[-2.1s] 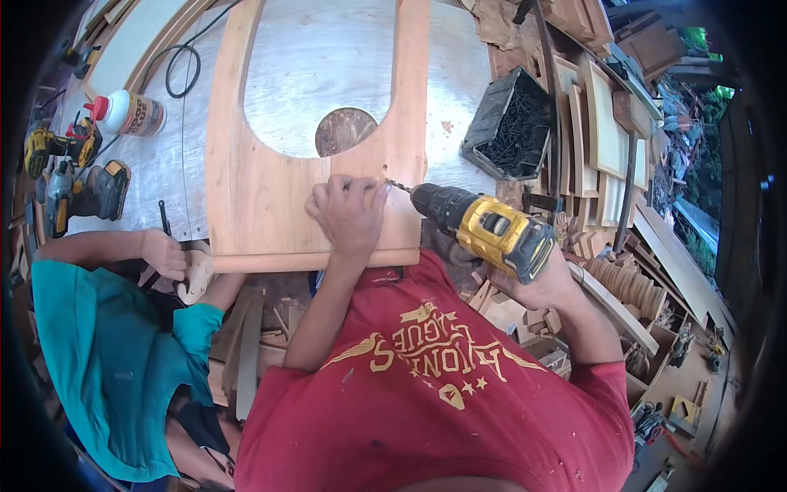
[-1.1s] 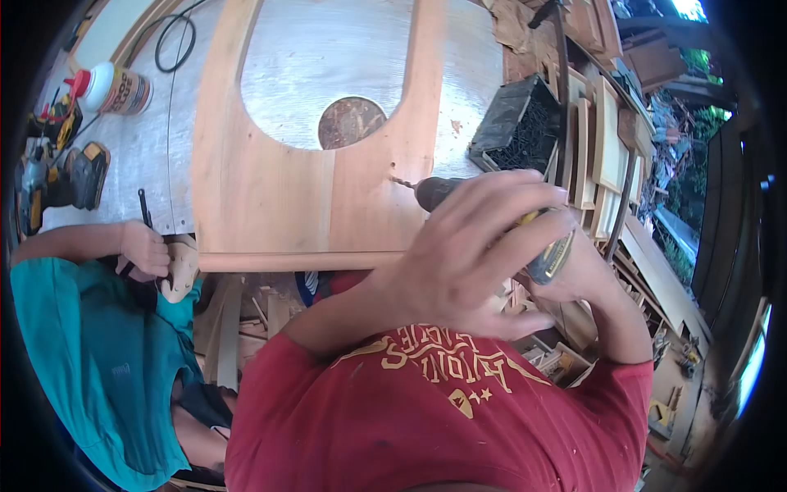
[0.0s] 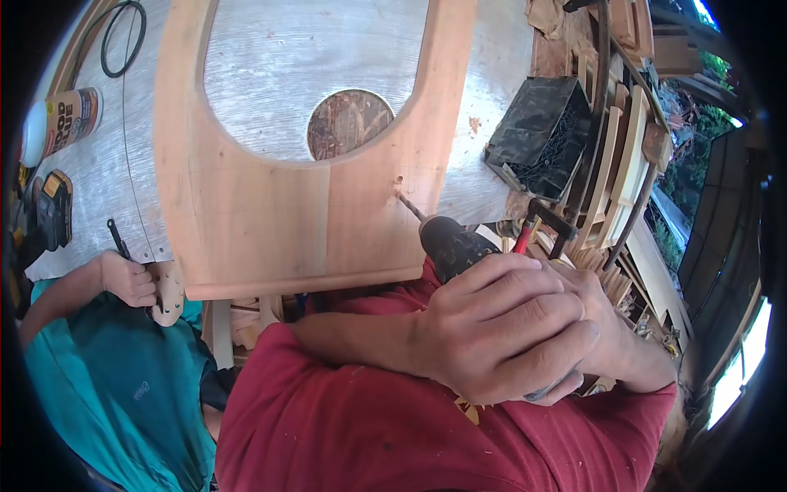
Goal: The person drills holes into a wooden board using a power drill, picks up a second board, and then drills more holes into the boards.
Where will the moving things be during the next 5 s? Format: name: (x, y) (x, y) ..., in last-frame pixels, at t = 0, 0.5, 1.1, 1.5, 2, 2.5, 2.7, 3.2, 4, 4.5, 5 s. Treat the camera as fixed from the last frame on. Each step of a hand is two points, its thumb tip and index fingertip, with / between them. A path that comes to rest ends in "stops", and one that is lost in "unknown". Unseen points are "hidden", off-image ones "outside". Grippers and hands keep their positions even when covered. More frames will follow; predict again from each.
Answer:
yellow and black cordless drill with thick bit: (482, 273) (478, 268) (475, 262) (516, 305) (644, 288) (566, 307) (519, 338) (304, 316) (224, 354) (110, 339) (90, 304)
left hand: (568, 354)/(586, 323) (574, 357)/(585, 326) (569, 353)/(580, 318) (571, 346)/(589, 303) (404, 219)/(360, 175) (307, 307)/(277, 297) (196, 279)/(160, 283) (181, 223)/(157, 204) (176, 218)/(159, 205) unknown
right hand: (513, 344)/(509, 296) (513, 341)/(503, 282) (513, 334)/(504, 270) (523, 337)/(518, 283) (601, 335)/(622, 295) (539, 338)/(549, 313) (496, 370)/(499, 351) (304, 360)/(297, 338) (243, 400)/(208, 347) (163, 406)/(138, 347) (138, 396)/(114, 312)

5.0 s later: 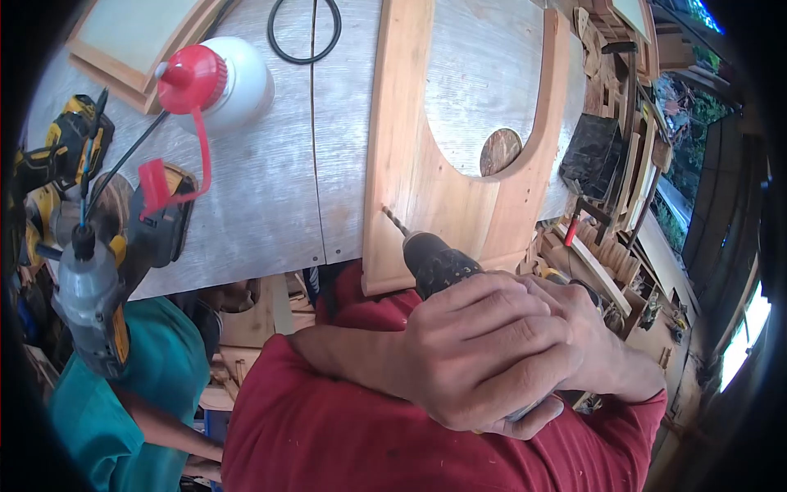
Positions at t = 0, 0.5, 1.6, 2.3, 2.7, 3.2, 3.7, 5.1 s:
yellow and black cordless drill with thick bit: (465, 293) (457, 283) (578, 279) (524, 270) (522, 292) (520, 298) (481, 287) (507, 298)
left hand: (562, 393)/(568, 345) (562, 392)/(559, 343) (402, 214)/(360, 176) (386, 204)/(364, 192) (386, 205)/(367, 197) (416, 262)/(368, 226) (580, 359)/(595, 326) (578, 360)/(570, 294)
right hand: (497, 354)/(488, 291) (498, 343)/(483, 273) (561, 342)/(566, 300) (518, 317)/(516, 297) (517, 336)/(522, 296) (521, 339)/(523, 297) (517, 338)/(508, 292) (528, 324)/(513, 281)

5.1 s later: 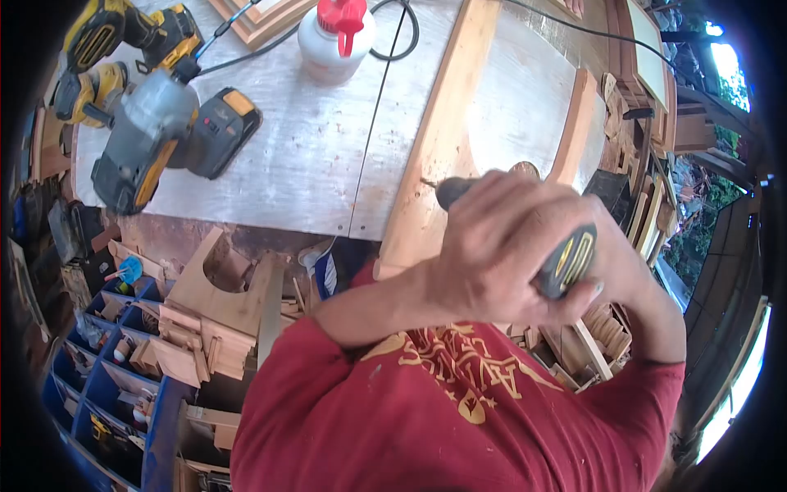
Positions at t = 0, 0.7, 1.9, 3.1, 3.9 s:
yellow and black cordless drill with thick bit: (529, 240) (623, 254) (458, 130) (461, 62) (342, 107)
left hand: (594, 293)/(583, 204) (368, 168)/(352, 149) (302, 301)/(280, 285) (310, 226)/(259, 193) (273, 56)/(248, 38)
right hand: (542, 284)/(531, 242) (578, 276)/(589, 252) (401, 131)/(409, 115) (395, 71)/(447, 43) (283, 150)/(390, 65)

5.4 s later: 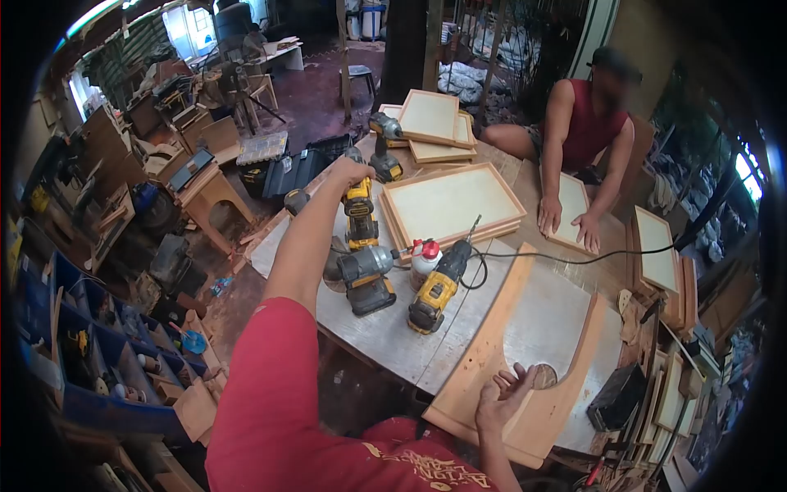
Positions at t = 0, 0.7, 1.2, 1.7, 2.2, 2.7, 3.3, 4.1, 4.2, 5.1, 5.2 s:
yellow and silver cordless drill with thin bit: (357, 182) (310, 150) outside (561, 465) (569, 462) (574, 437) (555, 425) (566, 469) (570, 470) (601, 474) (602, 481)
left hand: (375, 177)/(363, 177) (330, 128)/(289, 106) outside (593, 487)/(587, 439) (535, 434)/(527, 413) (538, 456)/(530, 443) unknown
right hand: (488, 386)/(532, 367) (519, 404)/(558, 379) (543, 479)/(568, 475) (568, 472)/(581, 437) (570, 482)/(570, 463) (552, 472)/(553, 453) (536, 463)/(534, 448) (531, 482)/(541, 472) unknown

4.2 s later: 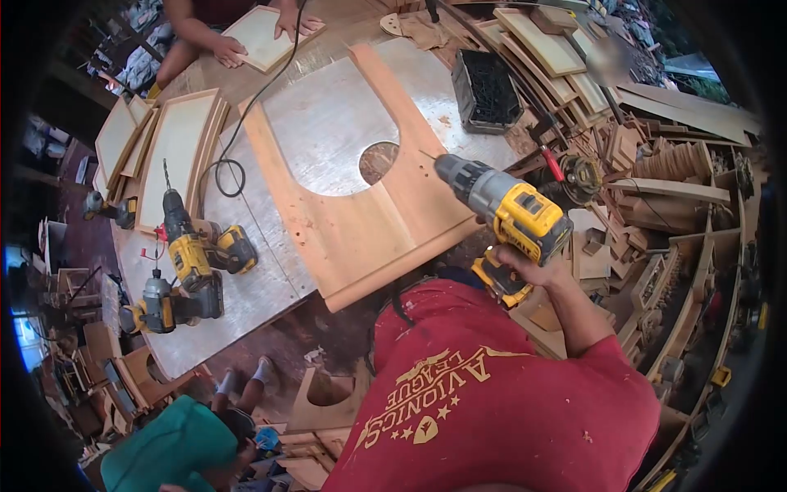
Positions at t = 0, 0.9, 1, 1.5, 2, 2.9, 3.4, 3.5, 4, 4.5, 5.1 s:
yellow and silver cordless drill with thin bit: (507, 215) (562, 170) (572, 174) (553, 205) (503, 204) (483, 171) (477, 167) (476, 166) (458, 163) (454, 157) (456, 155)

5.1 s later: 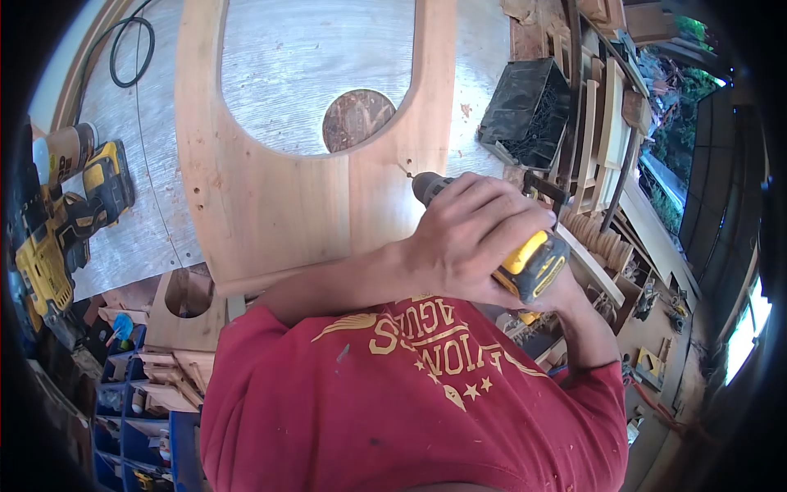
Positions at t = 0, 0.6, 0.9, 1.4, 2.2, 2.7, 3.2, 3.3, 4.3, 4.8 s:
yellow and silver cordless drill with thin bit: (498, 240) (526, 245) (528, 245) (520, 231) (506, 218) (490, 193) (588, 252) (591, 263) (495, 317) (391, 314)
left hand: (542, 290)/(547, 215) (546, 292)/(585, 224) (562, 286)/(580, 222) (555, 272)/(568, 202) (535, 255)/(543, 182) (441, 216)/(418, 142) (439, 217)/(423, 162) (463, 246)/(463, 192) (243, 242)/(207, 199) (237, 239)/(219, 208)
right hand: (491, 293)/(493, 241) (507, 297)/(508, 236) (508, 298)/(507, 232) (507, 292)/(503, 225) (496, 274)/(497, 223) (488, 245)/(478, 207) (554, 301)/(561, 268) (552, 306)/(559, 277) (435, 343)/(451, 306) (366, 348)/(359, 334)

